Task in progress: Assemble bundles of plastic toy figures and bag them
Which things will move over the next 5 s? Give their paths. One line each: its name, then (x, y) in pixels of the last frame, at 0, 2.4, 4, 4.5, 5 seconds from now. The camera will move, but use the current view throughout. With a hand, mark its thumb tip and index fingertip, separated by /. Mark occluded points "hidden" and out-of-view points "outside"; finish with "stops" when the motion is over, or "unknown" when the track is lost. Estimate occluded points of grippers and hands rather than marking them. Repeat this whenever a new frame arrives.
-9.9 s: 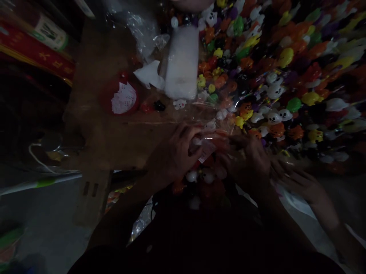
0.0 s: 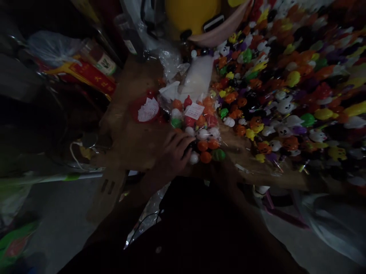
clear bag of toy figures: (197, 131) (215, 132) (212, 126) (212, 128) (218, 126)
right hand: (212, 161)/(212, 151) (232, 191)/(221, 184) (204, 165)/(199, 157) unknown

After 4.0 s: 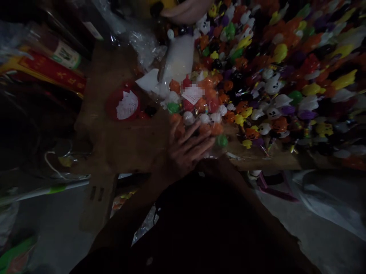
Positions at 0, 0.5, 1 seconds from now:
left hand: (207, 153)/(216, 142) (207, 169)/(222, 160) (214, 151)/(228, 134)

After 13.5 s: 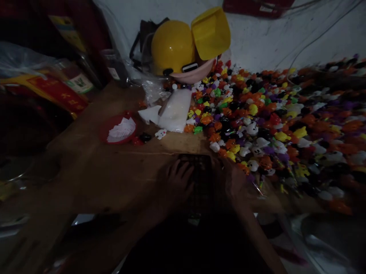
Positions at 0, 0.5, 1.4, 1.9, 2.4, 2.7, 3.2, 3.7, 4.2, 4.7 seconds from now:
black plastic grid rack: (195, 183) (195, 185) (195, 185) (195, 185) (195, 185) (195, 185) (189, 179) stops
orange toy figures on sticks: hidden hidden (198, 128) (188, 147) (193, 148) (177, 149) (185, 197) (188, 200) (190, 201) (187, 201)
orange and black toy figures on sticks: hidden hidden (224, 160) (234, 153) (206, 155) (205, 157) (199, 139) (190, 145) stops
left hand: (191, 181)/(194, 169) (205, 124)/(211, 125) (204, 133)/(204, 122) (190, 152)/(187, 145) (201, 161)/(198, 150) (188, 162)/(189, 163) (175, 185)/(184, 180) (178, 183)/(186, 180) stops
right hand: (215, 161)/(214, 163) (227, 138)/(224, 138) (218, 172)/(217, 168) (218, 164)/(217, 161) (198, 170)/(201, 175) (203, 172)/(205, 173) (187, 152)/(189, 155) (179, 155)/(182, 154) (177, 156)/(181, 156) (178, 155)/(184, 159)

